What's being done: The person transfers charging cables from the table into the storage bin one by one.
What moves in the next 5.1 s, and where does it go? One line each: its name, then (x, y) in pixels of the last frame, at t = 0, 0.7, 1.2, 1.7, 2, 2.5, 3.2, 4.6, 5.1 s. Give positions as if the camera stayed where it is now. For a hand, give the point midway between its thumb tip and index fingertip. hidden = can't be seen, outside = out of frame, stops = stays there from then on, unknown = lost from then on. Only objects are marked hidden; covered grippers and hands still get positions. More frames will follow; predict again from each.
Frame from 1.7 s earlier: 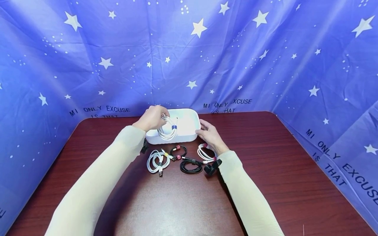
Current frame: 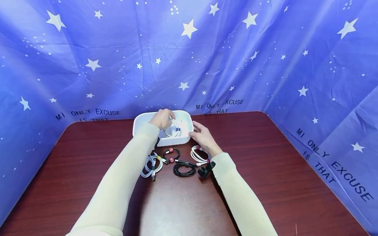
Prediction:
left hand: (176, 120) (178, 124) (180, 125) (179, 123) (179, 123) (179, 127) (177, 135) (157, 152) (155, 157)

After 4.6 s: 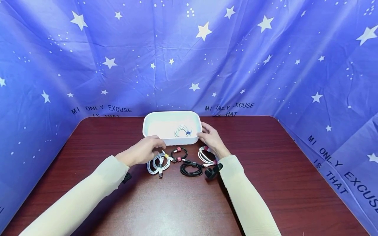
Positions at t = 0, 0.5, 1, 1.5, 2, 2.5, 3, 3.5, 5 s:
plain white coiled USB cable: (157, 164) (157, 164) (157, 164) (157, 165) (157, 166) (157, 166) (158, 164) (158, 159) (160, 134)
left hand: (166, 151) (163, 155) (162, 158) (161, 158) (160, 159) (160, 158) (161, 156) (161, 151) (163, 125)

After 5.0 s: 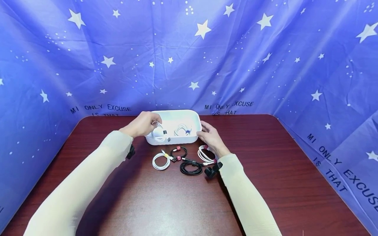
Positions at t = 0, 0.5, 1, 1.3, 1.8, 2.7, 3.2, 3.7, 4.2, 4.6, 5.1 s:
left hand: (162, 124) (162, 119) (163, 122) (164, 124) (165, 126) (165, 126) (166, 126) (169, 128) (171, 131) (172, 132) (172, 135)

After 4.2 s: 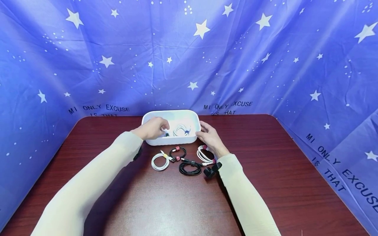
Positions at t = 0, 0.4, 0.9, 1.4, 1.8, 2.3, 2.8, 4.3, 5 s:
left hand: (170, 131) (170, 132) (171, 136) (170, 140) (168, 145) (166, 151) (165, 154) (166, 157) (166, 158)

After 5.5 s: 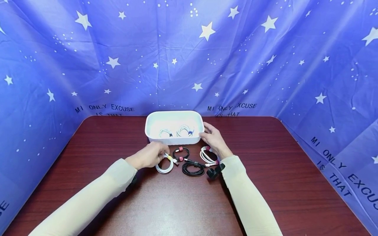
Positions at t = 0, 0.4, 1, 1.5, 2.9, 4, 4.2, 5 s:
white coiled cable with yellow tie: (165, 164) (165, 164) (165, 161) (165, 156) (166, 142) (164, 136) (163, 136) (162, 130)
left hand: (170, 158) (170, 157) (170, 153) (170, 148) (170, 132) (168, 128) (167, 128) (165, 122)

